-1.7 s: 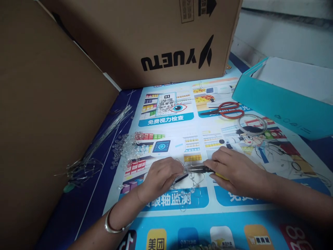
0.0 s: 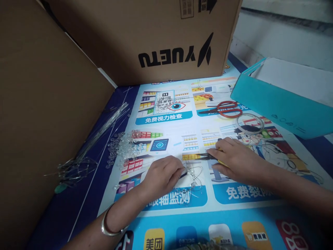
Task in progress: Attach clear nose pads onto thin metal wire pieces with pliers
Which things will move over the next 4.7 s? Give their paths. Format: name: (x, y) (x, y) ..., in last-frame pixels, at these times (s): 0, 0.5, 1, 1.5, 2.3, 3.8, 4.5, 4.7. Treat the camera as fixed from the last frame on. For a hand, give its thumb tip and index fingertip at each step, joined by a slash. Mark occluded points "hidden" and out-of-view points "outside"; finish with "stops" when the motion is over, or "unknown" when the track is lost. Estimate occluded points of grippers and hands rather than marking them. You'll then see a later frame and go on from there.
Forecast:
thin metal wire piece with clear pads: (188, 170) (188, 168) (189, 167) (188, 165) (181, 158) (183, 167) (186, 153) (187, 154)
left hand: (181, 171)/(183, 170) (180, 169)/(181, 169) (181, 168)/(185, 166) (178, 166)/(182, 165) (170, 163)/(173, 160) (167, 173)/(167, 177) (175, 152)/(178, 158) (178, 155)/(179, 161)
right hand: (215, 166)/(209, 152) (204, 172)/(198, 163) (198, 167)/(195, 167) (197, 162)/(199, 165) (198, 156)/(199, 159) (207, 166)/(202, 168) (196, 150)/(196, 159) (197, 152)/(198, 160)

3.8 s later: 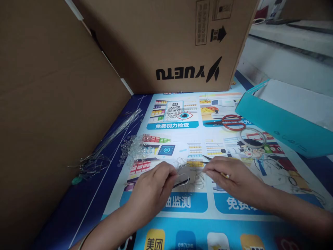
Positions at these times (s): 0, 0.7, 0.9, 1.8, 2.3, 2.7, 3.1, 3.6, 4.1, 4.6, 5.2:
thin metal wire piece with clear pads: (187, 172) (191, 160) (192, 161) (191, 161) (190, 161) (189, 162) (190, 162) (189, 163) (190, 164) stops
left hand: (173, 176)/(172, 179) (182, 157)/(183, 163) (184, 160)/(184, 166) (183, 168)/(184, 165) (184, 162)/(185, 167) (184, 162)/(185, 167) (185, 162)/(185, 167) (184, 161)/(185, 164) (185, 162)/(184, 164) (185, 165)/(186, 167) (190, 167)/(192, 164)
right hand: (209, 173)/(204, 174) (200, 157)/(200, 166) (201, 159)/(201, 167) (202, 161)/(199, 160) (199, 166)/(194, 164) (199, 167)/(193, 164) (199, 173)/(193, 169) (197, 176)/(194, 174) (199, 170)/(194, 170) (198, 170)/(193, 170) (196, 166)/(192, 164)

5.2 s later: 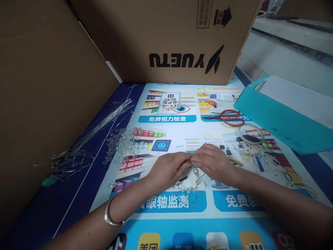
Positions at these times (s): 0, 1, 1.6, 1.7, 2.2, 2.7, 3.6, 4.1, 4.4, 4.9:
yellow-handled pliers: hidden (222, 165) (218, 173) (212, 175) (207, 169) (206, 169) (203, 171) stops
left hand: (189, 165)/(191, 161) (188, 164)/(189, 167) (189, 164)/(189, 168) (190, 163)/(189, 166) (189, 164)/(191, 166) (188, 163)/(190, 165) (188, 163)/(188, 165) (189, 165)/(188, 168) stops
right hand: (196, 163)/(192, 162) (234, 181)/(223, 162) (221, 180)/(219, 172) (216, 184)/(214, 175) (213, 177)/(209, 169) (211, 178)/(208, 169) (211, 181)/(204, 166) (210, 180)/(203, 166) (208, 179)/(204, 165) (208, 175)/(203, 164)

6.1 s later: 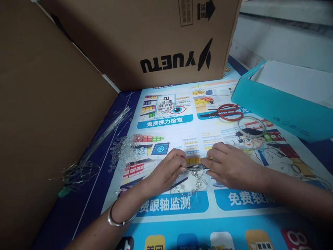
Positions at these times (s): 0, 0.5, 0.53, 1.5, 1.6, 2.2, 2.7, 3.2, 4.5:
left hand: (184, 168)/(185, 171) (185, 170)/(186, 172) (185, 170)/(186, 171) (186, 169)/(187, 171) (186, 168)/(186, 171) (185, 168)/(186, 169) (182, 171)/(183, 172) (183, 172)/(185, 169) (183, 174)/(183, 172)
right hand: (208, 172)/(202, 162) (209, 173)/(202, 165) (209, 173)/(202, 165) (211, 170)/(206, 169) (211, 171)/(206, 168) (205, 172)/(202, 166) (207, 171)/(203, 166) (207, 171)/(203, 165) (204, 166)/(200, 160)

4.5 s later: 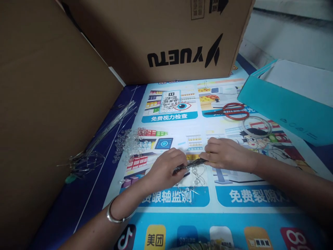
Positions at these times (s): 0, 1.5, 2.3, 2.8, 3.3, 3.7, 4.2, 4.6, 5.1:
yellow-handled pliers: (203, 160) (205, 164) (204, 167) (202, 170) stops
left hand: (185, 170)/(186, 167) (187, 170)/(188, 168) (187, 167)/(189, 168) (182, 169)/(183, 171) (183, 178)/(185, 179) (185, 179)/(187, 182) (182, 181)/(186, 183) (182, 180)/(187, 180) (183, 180)/(188, 180)
right hand: (207, 163)/(203, 157) (209, 168)/(205, 162) (209, 174)/(205, 164) (215, 173)/(205, 167) (216, 182)/(206, 170) (216, 183)/(204, 170) (216, 182)/(204, 168) (215, 179)/(203, 167) (214, 176)/(203, 166)

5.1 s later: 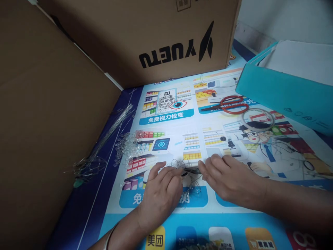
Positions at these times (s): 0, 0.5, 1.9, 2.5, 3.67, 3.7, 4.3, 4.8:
left hand: (179, 180)/(184, 181) (179, 178)/(180, 181) (176, 168)/(177, 171) (181, 166)/(179, 171) (181, 168)/(180, 172) (181, 168)/(180, 172) (179, 170)/(181, 172) (178, 171)/(181, 171)
right hand: (210, 175)/(199, 166) (211, 176)/(200, 166) (209, 174)/(201, 165) (212, 179)/(201, 168) (213, 183)/(203, 171) (213, 183)/(203, 171) (210, 178)/(204, 168) (211, 177)/(200, 165)

